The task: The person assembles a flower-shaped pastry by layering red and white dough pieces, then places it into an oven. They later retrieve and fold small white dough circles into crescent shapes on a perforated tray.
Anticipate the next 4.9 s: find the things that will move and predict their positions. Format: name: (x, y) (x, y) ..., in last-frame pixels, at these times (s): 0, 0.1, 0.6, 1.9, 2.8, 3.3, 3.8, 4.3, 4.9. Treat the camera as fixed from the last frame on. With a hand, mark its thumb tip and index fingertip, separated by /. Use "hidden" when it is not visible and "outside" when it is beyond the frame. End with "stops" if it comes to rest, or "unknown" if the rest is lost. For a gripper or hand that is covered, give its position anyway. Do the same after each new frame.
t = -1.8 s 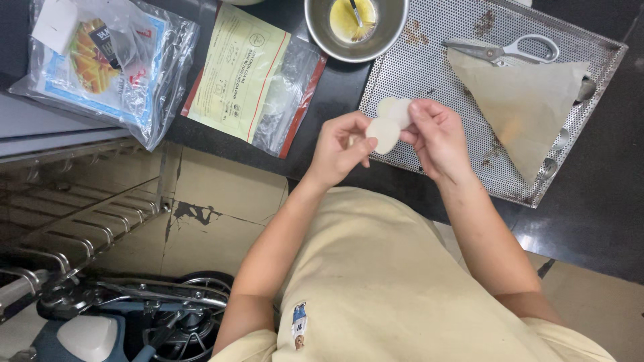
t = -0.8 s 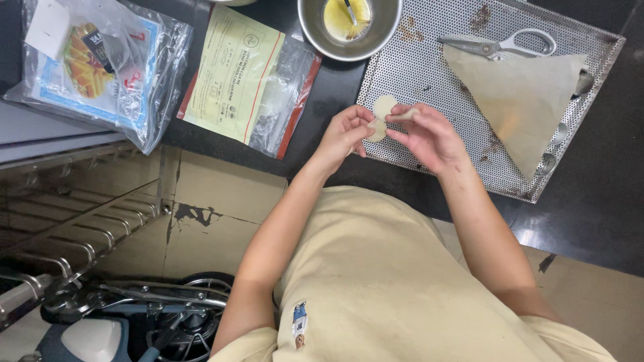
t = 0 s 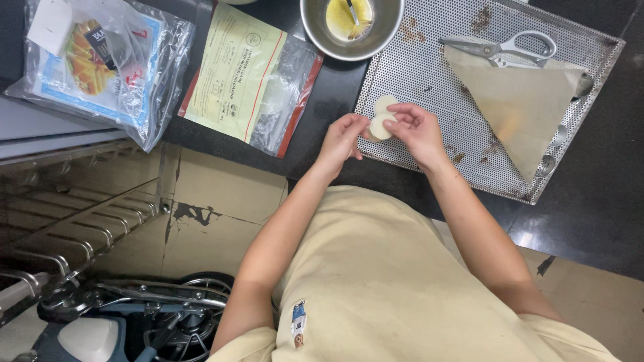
stack of white dough circles: (382, 126) (387, 116) (375, 120) (397, 124) (393, 125) stops
left hand: (365, 117)/(372, 119) (355, 113)/(367, 112) (362, 112)/(372, 106) (397, 154)/(395, 138) (394, 153)/(393, 139) (393, 153)/(393, 140) (394, 157)/(390, 145) (395, 156)/(387, 144) (393, 152)/(387, 140)
right hand: (388, 120)/(388, 110) (387, 114)/(393, 100) (385, 130)/(386, 119) (415, 149)/(412, 136) (412, 148)/(410, 132) (414, 149)/(409, 136) (410, 149)/(406, 138) stops

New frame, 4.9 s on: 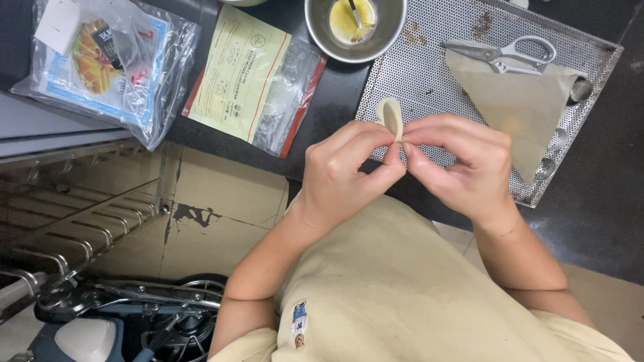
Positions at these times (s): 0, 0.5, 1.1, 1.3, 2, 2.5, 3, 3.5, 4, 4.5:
stack of white dough circles: (392, 121) (391, 120) (399, 131) (390, 123) (385, 121) (361, 121) (374, 109) (395, 116) (393, 124) (394, 130)
small white dough circle: hidden hidden hidden hidden hidden (408, 99) (389, 109) stops
left hand: (397, 149)/(391, 137) (400, 141)/(393, 126) (390, 137)/(389, 132) (395, 140)/(396, 123) (389, 129)/(392, 120) (361, 125)/(366, 118) (369, 116)/(374, 102) (393, 135)/(393, 119) (388, 136)/(393, 132) (396, 148)/(399, 136)
right hand: (408, 145)/(407, 134) (404, 134)/(405, 124) (419, 123)/(420, 121) (404, 135)/(409, 130) (402, 127)/(406, 123) (417, 97)/(413, 99) (393, 120)/(395, 114) (406, 137)/(405, 124) (405, 144)/(407, 131) (413, 148)/(410, 133)

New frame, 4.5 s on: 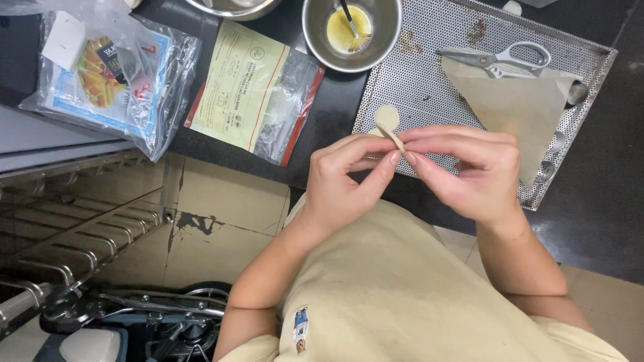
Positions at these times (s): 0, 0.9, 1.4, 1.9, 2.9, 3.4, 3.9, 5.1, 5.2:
stack of white dough circles: (391, 138) (393, 142) (392, 147) (391, 144) (393, 144) (389, 132) (388, 138) (354, 134) (356, 134)
left hand: (394, 155)/(396, 143) (393, 166)/(392, 158) (396, 172)/(393, 166) (397, 175)/(390, 170) (397, 168)/(391, 159) (390, 161)/(388, 149) (395, 153)/(386, 142) (352, 135)/(352, 139) (353, 135)/(352, 140)
right hand: (411, 155)/(407, 140) (409, 162)/(408, 151) (412, 166)/(409, 155) (413, 167)/(410, 155) (410, 166)/(409, 156) (403, 157)/(402, 143) (404, 153)/(404, 148) (396, 114)/(392, 116) (391, 118)/(388, 120)

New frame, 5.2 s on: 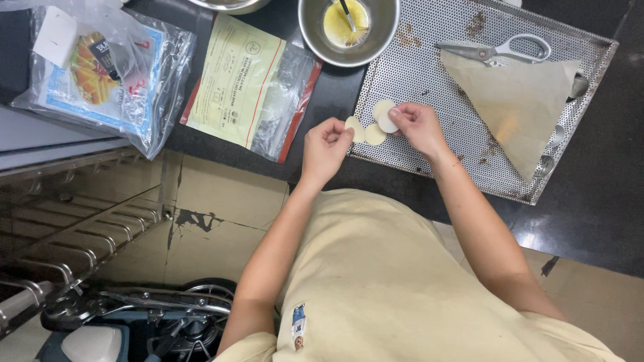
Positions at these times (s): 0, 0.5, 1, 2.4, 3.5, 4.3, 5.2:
stack of white dough circles: (354, 129) (359, 130) (375, 130) (379, 138) (380, 142) (382, 147) (379, 142)
left hand: (352, 130)/(350, 135) (358, 132)/(354, 140) (374, 142)/(375, 136) (387, 163)/(381, 155) (388, 167)/(382, 157) (385, 164)/(385, 154) (384, 161)/(380, 152)
right hand: (389, 112)/(387, 114) (388, 109)/(403, 96) (385, 147)/(386, 134) (398, 157)/(395, 146) (402, 159)/(398, 151) (400, 162)/(396, 146) (398, 157)/(395, 148)

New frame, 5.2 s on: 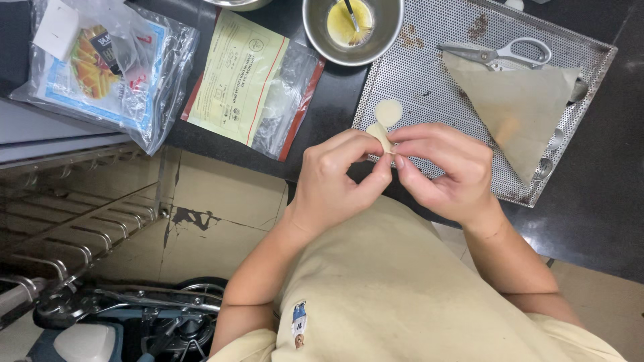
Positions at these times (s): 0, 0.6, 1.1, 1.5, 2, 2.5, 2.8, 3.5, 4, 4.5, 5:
stack of white dough circles: (382, 140) (383, 141) (384, 138) (385, 130) (382, 137) (389, 139) (384, 135) (348, 128) (351, 131) (347, 132) (338, 128)
small white dough circle: hidden hidden hidden hidden hidden hidden hidden (403, 105) (389, 113) (386, 115) (383, 118)
left hand: (387, 159)/(383, 149) (386, 156)/(386, 148) (383, 154)/(379, 145) (379, 148)/(376, 139) (380, 147)/(382, 140) (383, 145)/(379, 140) (381, 145)/(378, 137) (343, 132)/(343, 132) (346, 134)/(346, 135) (342, 136)/(341, 137) (334, 133)/(336, 133)
right hand: (401, 155)/(398, 146) (396, 153)/(397, 142) (404, 136)/(402, 133) (391, 147)/(396, 128) (395, 141)/(397, 134) (384, 164)/(396, 123) (395, 144)/(398, 132) (403, 104)/(401, 101) (394, 115)/(402, 104) (377, 75)/(403, 49) (398, 66)/(420, 43)

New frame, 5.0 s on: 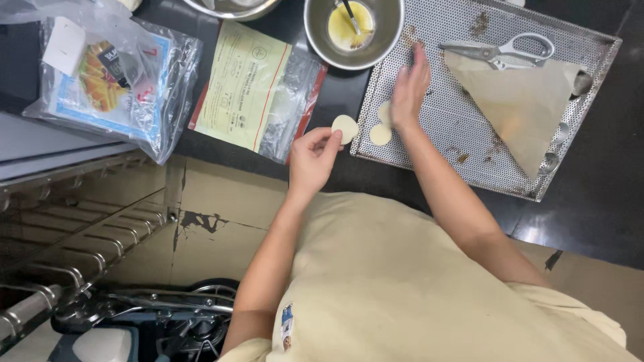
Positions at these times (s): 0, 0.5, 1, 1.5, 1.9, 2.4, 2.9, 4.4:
stack of white dough circles: (344, 129) (390, 131) (389, 154) (384, 162) (385, 158) (384, 157) (386, 162) (382, 154)
left hand: (340, 134)/(342, 134) (385, 143)/(392, 139) (397, 175)/(394, 165) (392, 185)/(386, 180) (388, 186)/(386, 174) (391, 185)/(384, 177) (393, 186)/(384, 184) (388, 174)/(385, 167)
right hand: (401, 65)/(422, 41) (398, 155)/(400, 141) (411, 173)/(406, 163) (409, 180)/(401, 172) (405, 175)/(400, 165) (402, 176)/(400, 167) (405, 182)/(402, 173) (398, 160)/(397, 155)

